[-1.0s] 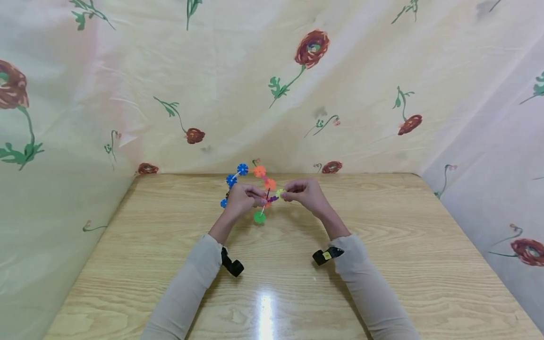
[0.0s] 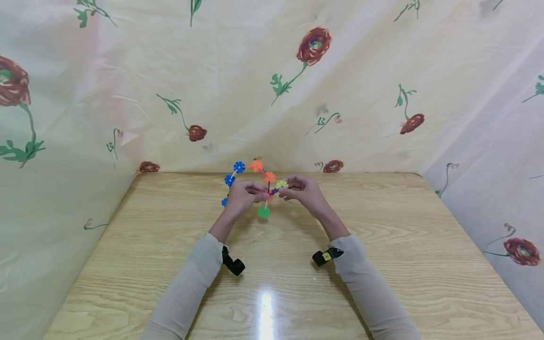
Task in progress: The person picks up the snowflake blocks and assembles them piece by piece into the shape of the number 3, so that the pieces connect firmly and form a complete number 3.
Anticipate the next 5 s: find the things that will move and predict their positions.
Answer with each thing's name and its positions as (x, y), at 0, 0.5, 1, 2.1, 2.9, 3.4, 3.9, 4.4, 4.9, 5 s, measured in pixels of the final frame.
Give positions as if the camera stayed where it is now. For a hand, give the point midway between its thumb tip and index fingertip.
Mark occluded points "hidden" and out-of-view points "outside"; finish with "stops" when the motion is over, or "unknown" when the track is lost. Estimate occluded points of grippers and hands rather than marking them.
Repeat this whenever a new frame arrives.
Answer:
multicolored snowflake block assembly: (257, 168) (255, 180) (256, 192) (250, 212) (246, 213) stops
yellow-green snowflake block: (281, 185) (283, 186) (281, 193) (275, 197) stops
dark blue snowflake block: hidden hidden hidden hidden (294, 194) (293, 196) (290, 194) (283, 189) stops
left hand: (277, 193) (281, 200) (278, 208) (280, 198) stops
right hand: (289, 188) (292, 186) (291, 192) (286, 190) (304, 193) (303, 196) (299, 193) (291, 187) stops

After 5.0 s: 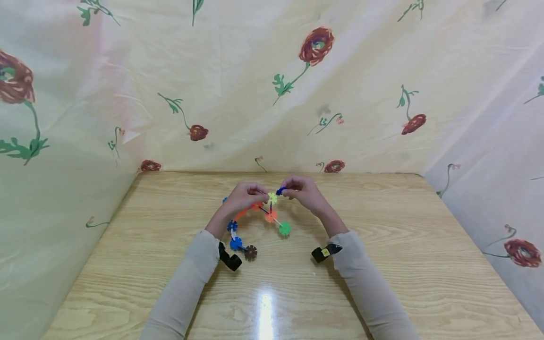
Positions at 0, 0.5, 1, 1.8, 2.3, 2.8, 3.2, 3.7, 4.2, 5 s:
multicolored snowflake block assembly: (246, 212) (246, 213) (246, 213) (248, 213) (241, 211) (229, 209) (225, 208) (227, 210) (239, 212) (239, 212)
yellow-green snowflake block: (272, 198) (273, 198) (273, 199) (273, 200) (267, 197) (252, 195) (248, 194) (252, 196) (265, 201) (266, 201)
dark blue snowflake block: (280, 190) (280, 191) (280, 192) (281, 193) (273, 191) (256, 188) (252, 187) (256, 190) (271, 195) (271, 195)
bright blue snowflake block: hidden hidden hidden hidden hidden (255, 197) (255, 197) (260, 196) (278, 194) (279, 191)
left hand: (278, 196) (279, 196) (279, 197) (280, 197) (273, 195) (258, 192) (253, 191) (258, 193) (272, 197) (273, 198)
right hand: (290, 190) (289, 191) (288, 192) (287, 193) (282, 190) (277, 193) (264, 196) (268, 198) (287, 192) (289, 189)

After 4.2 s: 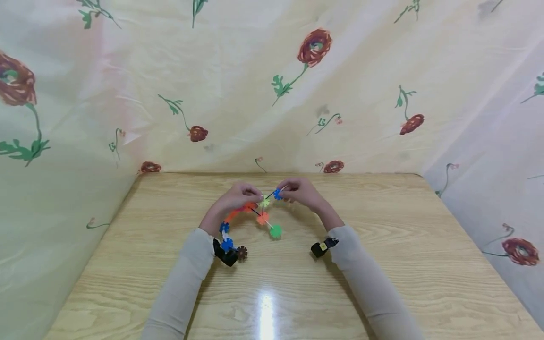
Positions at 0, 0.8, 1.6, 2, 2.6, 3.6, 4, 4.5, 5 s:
multicolored snowflake block assembly: (239, 212) (239, 213) (240, 214) (240, 214) (242, 215) (243, 217) (245, 213) (228, 217) (215, 217)
yellow-green snowflake block: (265, 201) (266, 201) (267, 206) (266, 207) (264, 209) (264, 210) (261, 207) (248, 203) (232, 199)
bright blue snowflake block: (278, 195) (279, 191) (279, 194) (278, 194) (275, 194) (273, 196) (273, 193) (259, 189) (238, 183)
left hand: (272, 198) (272, 198) (274, 202) (277, 199) (280, 199) (279, 201) (278, 195) (265, 193) (248, 185)
right hand: (286, 192) (289, 189) (287, 190) (286, 190) (285, 190) (282, 193) (282, 190) (275, 189) (266, 194)

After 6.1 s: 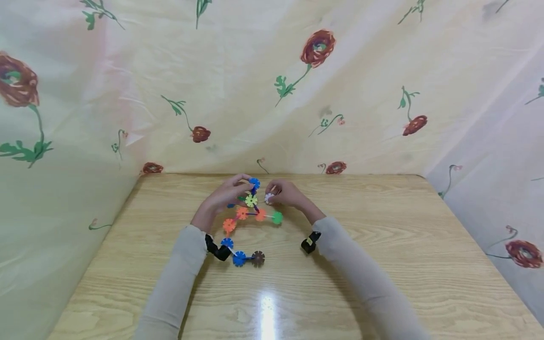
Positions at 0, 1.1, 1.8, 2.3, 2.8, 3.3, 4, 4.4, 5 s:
bright blue snowflake block: (254, 183) (262, 186) (264, 188) stops
white snowflake block: (269, 198) (274, 183) stops
left hand: (263, 184) (271, 184) (273, 186) stops
right hand: (276, 197) (281, 183) stops

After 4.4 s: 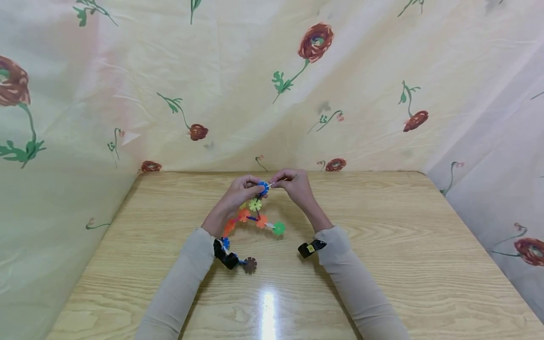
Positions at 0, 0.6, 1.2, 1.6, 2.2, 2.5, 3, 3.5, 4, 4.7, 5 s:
multicolored snowflake block assembly: (237, 221) (236, 222) (236, 220) (234, 221) (221, 227) (217, 228) (214, 228) (216, 227) (220, 224) (228, 236) (229, 234)
yellow-green snowflake block: (255, 204) (254, 205) (254, 203) (253, 204) (237, 206) (230, 207) (228, 208) (230, 205) (235, 204) (245, 217) (246, 216)
dark blue snowflake block: (258, 196) (258, 198) (257, 196) (256, 196) (240, 198) (233, 197) (231, 198) (232, 197) (237, 196) (248, 209) (249, 208)
bright blue snowflake block: (264, 188) (263, 188) (262, 187) (261, 187) (243, 188) (235, 189) (233, 189) (235, 188) (241, 191) (252, 202) (252, 201)
white snowflake block: (272, 184) (271, 185) (271, 183) (269, 184) (252, 184) (243, 184) (240, 185) (241, 183) (247, 182) (259, 194) (260, 193)
yellow-green snowflake block: (243, 205) (243, 205) (243, 205) (243, 205) (243, 205) (243, 205) (243, 205) (243, 204) (252, 200) (268, 192) (269, 190)
left hand: (273, 185) (274, 186) (271, 184) (270, 185) (252, 187) (245, 187) (244, 187) (248, 183) (255, 182) (268, 194) (268, 193)
right hand: (280, 182) (279, 183) (278, 181) (276, 183) (268, 185) (259, 197) (248, 204) (252, 205) (262, 200) (278, 190) (280, 187)

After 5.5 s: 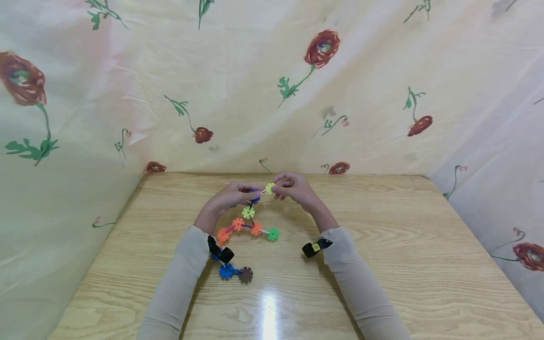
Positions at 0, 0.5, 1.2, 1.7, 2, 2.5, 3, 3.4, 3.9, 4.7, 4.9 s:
multicolored snowflake block assembly: (231, 230) (231, 227) (231, 229) (236, 230) (237, 233) (234, 235) (228, 234) (221, 232) (220, 232) (223, 236) (225, 236)
yellow-green snowflake block: (248, 212) (249, 210) (250, 214) (253, 215) (253, 217) (250, 218) (239, 216) (230, 212) (230, 212) (236, 217) (238, 217)
dark blue snowflake block: (252, 205) (253, 203) (253, 207) (256, 207) (255, 209) (251, 211) (238, 207) (229, 203) (229, 204) (236, 209) (238, 209)
bright blue snowflake block: (255, 198) (256, 195) (256, 197) (258, 197) (257, 202) (252, 202) (238, 198) (228, 194) (228, 195) (235, 200) (238, 200)
white snowflake block: (263, 192) (264, 191) (264, 194) (264, 194) (263, 195) (253, 193) (244, 191) (234, 187) (235, 188) (243, 193) (245, 193)
yellow-green snowflake block: (270, 189) (270, 188) (272, 191) (270, 190) (268, 190) (264, 190) (250, 185) (239, 181) (240, 182) (249, 187) (251, 188)
dark green snowflake block: (244, 197) (244, 197) (244, 197) (244, 197) (244, 197) (244, 197) (244, 197) (244, 197) (245, 197) (258, 204) (262, 203)
left hand: (271, 190) (272, 190) (275, 193) (275, 193) (273, 191) (271, 190) (255, 186) (245, 182) (246, 182) (256, 185) (259, 186)
right hand: (281, 186) (280, 184) (281, 187) (280, 187) (278, 186) (275, 187) (271, 184) (258, 195) (250, 199) (265, 203) (269, 199)

